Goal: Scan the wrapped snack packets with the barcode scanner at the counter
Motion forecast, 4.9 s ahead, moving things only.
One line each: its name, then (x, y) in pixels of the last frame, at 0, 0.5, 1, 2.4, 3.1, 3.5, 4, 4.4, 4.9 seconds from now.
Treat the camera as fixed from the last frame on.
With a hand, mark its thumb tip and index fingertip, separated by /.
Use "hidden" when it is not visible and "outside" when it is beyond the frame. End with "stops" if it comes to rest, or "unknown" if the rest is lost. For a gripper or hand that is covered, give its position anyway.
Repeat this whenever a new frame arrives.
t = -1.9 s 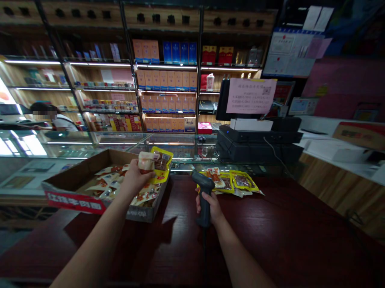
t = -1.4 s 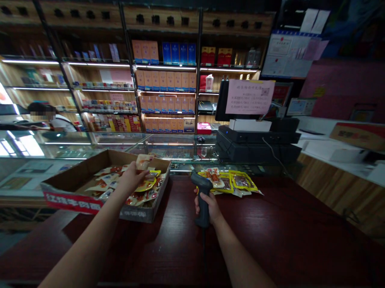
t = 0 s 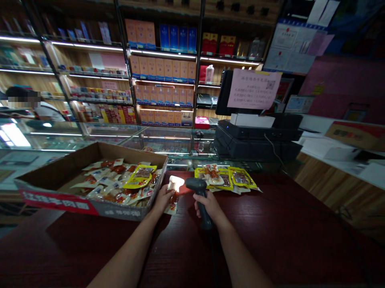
dark gray barcode scanner: (201, 198) (229, 189) (255, 192) (202, 195) (199, 196) (201, 195) (216, 185) (217, 183) (210, 188)
yellow snack packet: (140, 177) (140, 177) (140, 177) (148, 159) (173, 186) (174, 186) (187, 174) stops
white and orange snack packet: (174, 193) (201, 181) (218, 173) (209, 173) (209, 173) (209, 173) hidden hidden hidden
left hand: (177, 191)/(174, 188) (201, 184)/(195, 175) (218, 176)/(216, 172) (148, 160)/(145, 158) (171, 187)/(169, 182) (171, 187)/(170, 182) (183, 179)/(183, 173) (186, 179)/(185, 174) (162, 168)/(158, 169)
right hand: (193, 195)/(195, 200) (222, 181)/(222, 187) (246, 181)/(246, 189) (198, 193)/(193, 188) (194, 195)/(192, 193) (195, 192)/(193, 191) (213, 178)/(211, 179) (215, 178)/(212, 179) (206, 184)/(203, 184)

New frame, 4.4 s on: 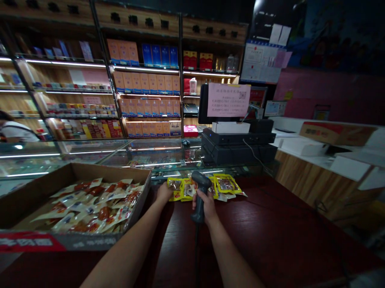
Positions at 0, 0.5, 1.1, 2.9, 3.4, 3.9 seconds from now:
dark gray barcode scanner: (200, 194) (193, 200) (185, 207) (173, 223) (199, 196) (207, 191)
white and orange snack packet: hidden hidden (128, 188) hidden (162, 192) hidden
left hand: (172, 192)/(171, 187) (145, 184)/(141, 186) (133, 193)/(126, 191) unknown
right hand: (197, 189)/(196, 190) (188, 196)/(186, 196) (180, 205)/(177, 203) (168, 226)/(168, 224) (193, 190)/(193, 193) (203, 185)/(202, 189)

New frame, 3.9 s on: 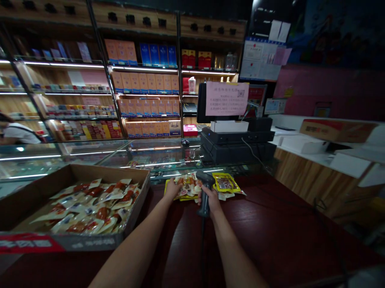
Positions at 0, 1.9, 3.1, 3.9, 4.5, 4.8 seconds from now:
dark gray barcode scanner: (205, 190) (184, 206) (182, 208) (207, 189) (209, 189) (205, 191)
white and orange snack packet: hidden (141, 182) (155, 207) (173, 189) (186, 186) (183, 188)
right hand: (201, 184)/(200, 188) (181, 204)/(179, 206) (176, 207)/(176, 207) (205, 184)/(204, 185) (206, 184)/(205, 187) (201, 186)/(201, 189)

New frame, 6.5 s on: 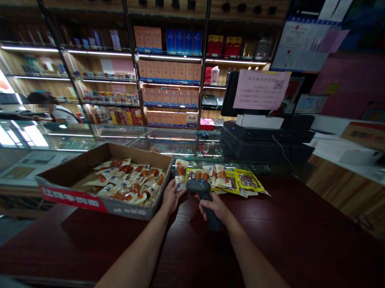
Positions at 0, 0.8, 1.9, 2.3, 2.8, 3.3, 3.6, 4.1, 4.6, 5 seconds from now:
dark gray barcode scanner: (204, 200) (205, 199) (243, 188) (231, 189) (194, 188) (207, 192) (212, 193) (215, 192) (209, 196) (214, 192)
white and orange snack packet: (181, 174) (182, 174) (211, 175) (200, 178) hidden hidden hidden hidden hidden hidden
white and orange snack packet: hidden hidden hidden hidden hidden (159, 157) (186, 173) (184, 181) stops
left hand: (179, 183)/(179, 179) (181, 183)/(181, 179) (212, 176)/(209, 176) (161, 168)/(158, 169) (149, 173)/(149, 171) (150, 159)/(148, 158) (177, 176)/(176, 173) (180, 192)/(178, 178) (175, 183)/(178, 181) (173, 183)/(175, 181)
right hand: (200, 201)/(197, 197) (201, 198)/(199, 196) (241, 183)/(235, 182) (227, 184)/(225, 186) (189, 187)/(187, 185) (203, 190)/(203, 196) (209, 192)/(206, 195) (212, 191)/(209, 196) (206, 197)/(199, 193) (209, 190)/(210, 193)

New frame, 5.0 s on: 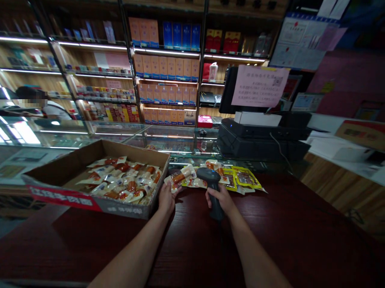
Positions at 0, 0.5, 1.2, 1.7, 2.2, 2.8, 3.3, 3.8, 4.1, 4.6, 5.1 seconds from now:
dark gray barcode scanner: (212, 190) (212, 191) (219, 184) (268, 191) (274, 198) (206, 186) (204, 192) (204, 191) (206, 191) (202, 196) (203, 195)
white and orange snack packet: (179, 178) (178, 178) (185, 178) (227, 176) (233, 174) hidden hidden hidden hidden hidden hidden
white and orange snack packet: hidden hidden hidden hidden hidden hidden hidden (154, 149) (170, 171) (167, 173) (168, 172)
left hand: (170, 181)/(172, 179) (169, 182)/(169, 178) (179, 183)/(179, 179) (223, 180)/(221, 178) (231, 178)/(230, 174) (154, 169)/(150, 171) (158, 177)/(156, 175) (156, 150)/(157, 152) (184, 174)/(177, 169) (177, 174)/(173, 172) (176, 174)/(173, 172)
right hand: (206, 188)/(207, 191) (206, 189)/(206, 189) (215, 182)/(213, 182) (263, 185)/(258, 186) (269, 193)/(263, 192) (201, 183)/(199, 184) (199, 189)/(197, 187) (199, 190)/(198, 188) (201, 190)/(199, 189) (195, 194)/(195, 194) (197, 193)/(196, 193)

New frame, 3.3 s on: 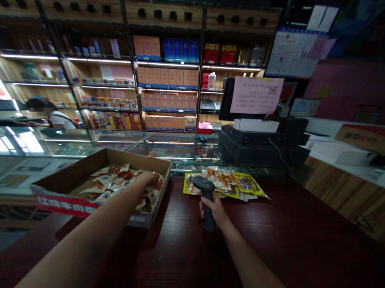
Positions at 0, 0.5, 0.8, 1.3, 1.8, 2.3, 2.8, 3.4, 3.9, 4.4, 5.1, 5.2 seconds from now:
dark gray barcode scanner: (206, 199) (207, 198) (209, 198) (205, 203) (205, 202) (224, 189) (230, 187) (211, 196) (209, 198) (208, 200) (204, 204) (204, 204)
white and orange snack packet: hidden (157, 157) (173, 178) (170, 180) (170, 179) (189, 179) (196, 181) hidden hidden hidden hidden hidden
white and orange snack packet: hidden hidden hidden hidden hidden hidden hidden hidden (153, 170) (173, 179) (167, 180) (167, 180)
left hand: (161, 184)/(158, 182) (159, 157)/(160, 160) (187, 181)/(180, 176) (179, 181)/(176, 179) (179, 181)/(175, 179) (193, 184)/(192, 180) (194, 181)/(194, 177) (159, 179)/(155, 180) (156, 175)/(148, 175) (183, 182)/(181, 186) (177, 183)/(176, 185) (177, 183)/(177, 185)
right hand: (201, 196)/(200, 194) (202, 197)/(200, 195) (204, 197)/(202, 196) (198, 201)/(198, 201) (199, 200)/(198, 201) (219, 183)/(218, 186) (225, 182)/(223, 185) (205, 193)/(203, 192) (204, 195)/(202, 195) (203, 198)/(201, 197) (198, 202)/(197, 202) (198, 202)/(197, 202)

